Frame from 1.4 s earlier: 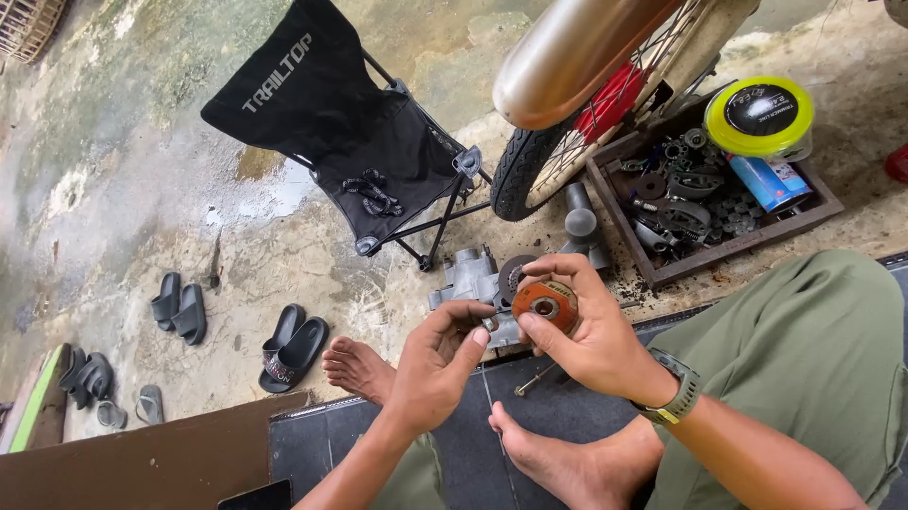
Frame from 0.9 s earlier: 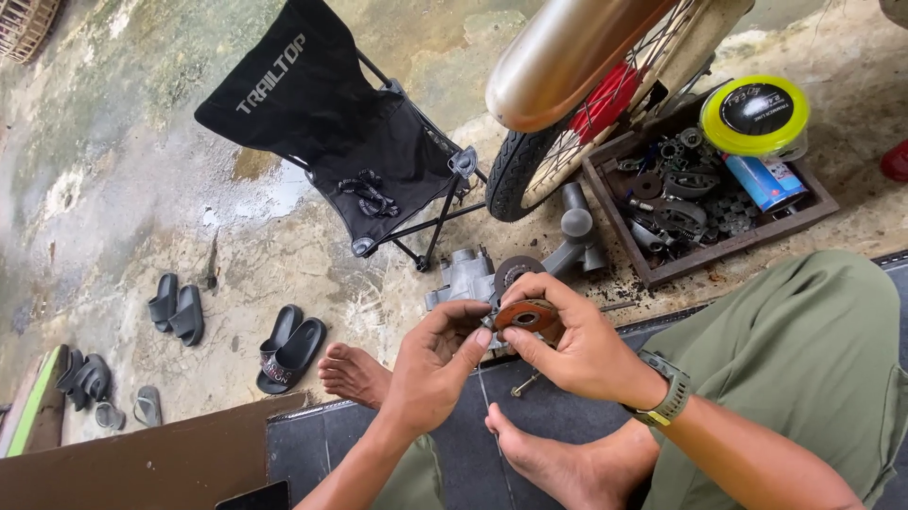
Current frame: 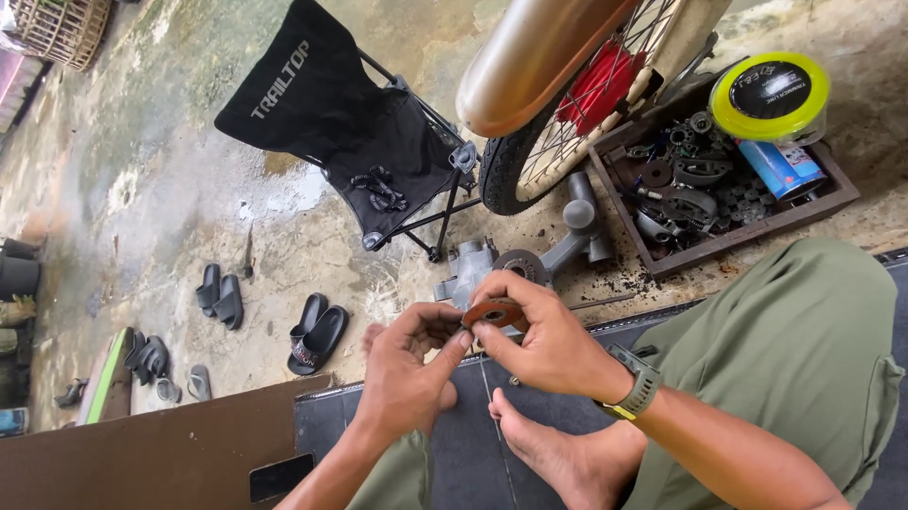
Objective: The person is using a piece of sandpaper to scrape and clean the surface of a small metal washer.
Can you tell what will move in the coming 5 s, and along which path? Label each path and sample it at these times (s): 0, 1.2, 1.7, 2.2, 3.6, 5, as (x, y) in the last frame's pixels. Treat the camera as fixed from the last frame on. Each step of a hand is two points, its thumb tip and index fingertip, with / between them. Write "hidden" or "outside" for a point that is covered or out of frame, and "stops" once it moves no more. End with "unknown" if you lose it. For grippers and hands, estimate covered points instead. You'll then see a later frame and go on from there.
orange abrasive disc: (495, 316) (496, 279) (499, 291) (516, 287) stops
small silver metal fastener: (464, 329) (472, 302) (478, 310) (493, 308) (493, 301) (498, 301)
left hand: (464, 344)/(459, 317) (472, 318)/(472, 303) (479, 324)/(479, 311) (491, 323)/(488, 309) (492, 317)/(490, 303) (500, 317)/(494, 299)
right hand: (484, 333)/(474, 311) (487, 294)/(478, 275) (490, 311)/(480, 288) (507, 307)/(497, 283) (508, 308)/(508, 290) (509, 310)/(508, 295)

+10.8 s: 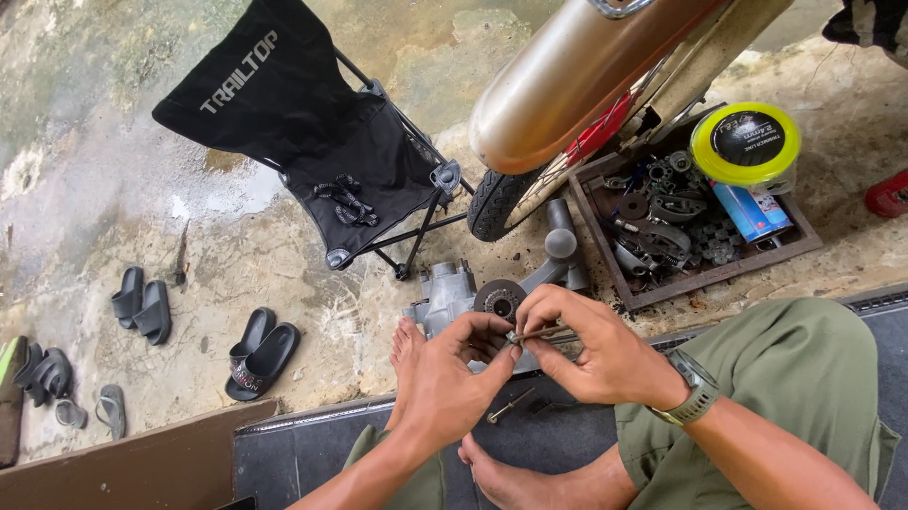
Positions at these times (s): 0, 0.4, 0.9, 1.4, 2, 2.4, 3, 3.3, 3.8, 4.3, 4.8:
orange abrasive disc: (546, 333) (545, 331) (544, 335) (540, 336) (580, 292) (559, 313) (549, 321) (548, 320) (553, 304) (544, 323) (552, 322)
right hand: (531, 352)/(532, 333) (530, 350)/(528, 329) (531, 352)/(526, 334) (525, 355)/(528, 334) (564, 303)/(569, 280) (545, 327)/(545, 303) (536, 331)/(534, 311) (535, 333)/(533, 310) (541, 316)/(543, 290) (537, 340)/(535, 309) (543, 338)/(537, 310)

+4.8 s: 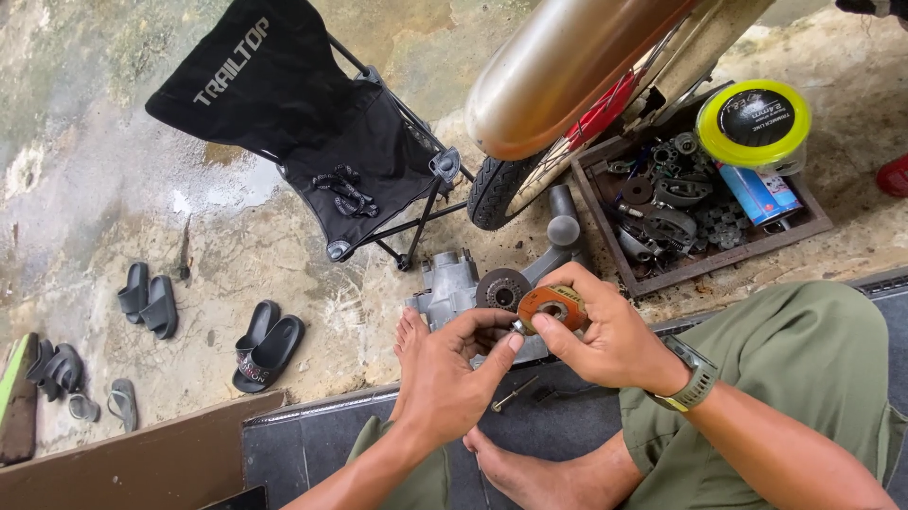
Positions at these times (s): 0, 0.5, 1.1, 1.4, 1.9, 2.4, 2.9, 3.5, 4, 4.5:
right hand: (543, 327)/(537, 299) (543, 330)/(535, 307) (541, 336)/(530, 310) (539, 338)/(528, 312) (539, 339)/(526, 313) (537, 341)/(527, 317) (535, 340)/(527, 318) (543, 333)/(529, 307) (544, 338)/(519, 297) (541, 333)/(522, 295)

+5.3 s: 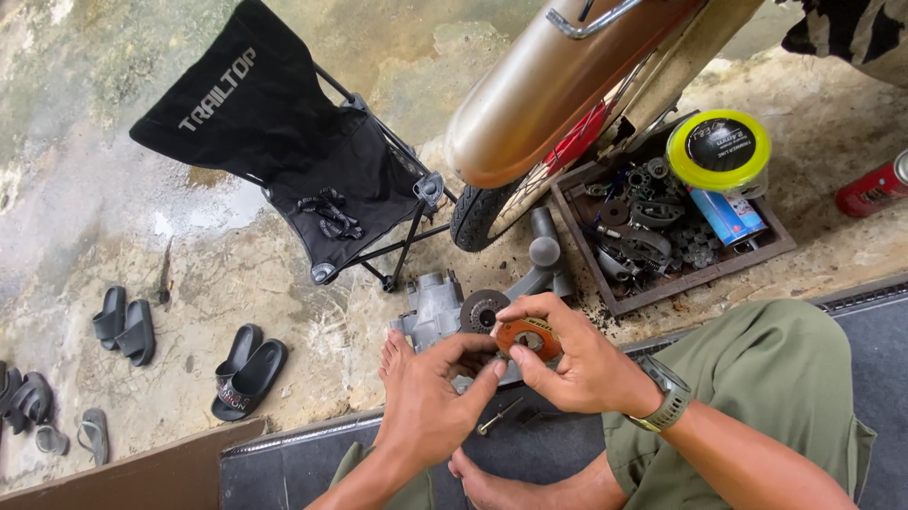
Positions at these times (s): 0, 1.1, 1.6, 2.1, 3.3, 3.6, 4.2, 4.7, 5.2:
orange abrasive disc: (528, 340) (533, 326) (526, 326) (521, 343) (535, 321) (525, 331) (523, 358) (513, 351) (530, 339)
small silver metal fastener: (501, 356) (502, 355) (490, 346) (487, 348) (482, 357) (484, 358) (488, 353) stops
left hand: (493, 370)/(495, 351) (494, 368)/(495, 349) (482, 362)/(483, 342) (473, 357)/(479, 343) (470, 358)/(482, 350) (472, 360)/(481, 350) (475, 361)/(481, 345) (477, 363)/(477, 342) (480, 368)/(475, 354)
right hand: (521, 359)/(505, 317) (522, 341)/(518, 297) (529, 365)/(515, 292) (513, 388)/(514, 329) (536, 350)/(530, 304) (531, 347)/(529, 303) (533, 366)/(522, 350) (516, 368)/(510, 337) (511, 359)/(503, 348)

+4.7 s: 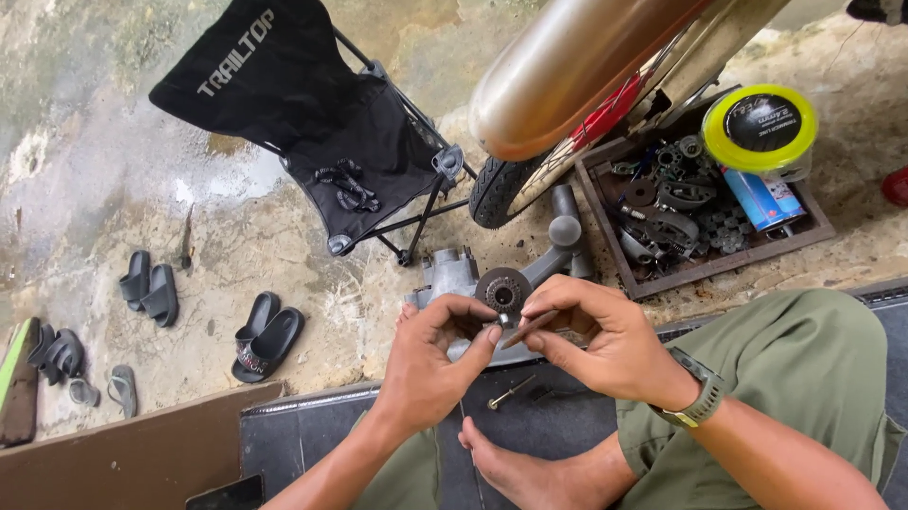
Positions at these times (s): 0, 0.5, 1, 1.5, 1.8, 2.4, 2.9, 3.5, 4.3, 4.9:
orange abrasive disc: (531, 329) (548, 317) (549, 323) stops
left hand: (492, 340)/(493, 319) (495, 345)/(491, 330) (505, 349)/(498, 345) (501, 349)/(498, 344) (506, 350)/(499, 344) (505, 350)/(497, 345) (504, 349)/(499, 345) (505, 346)/(506, 325) stops

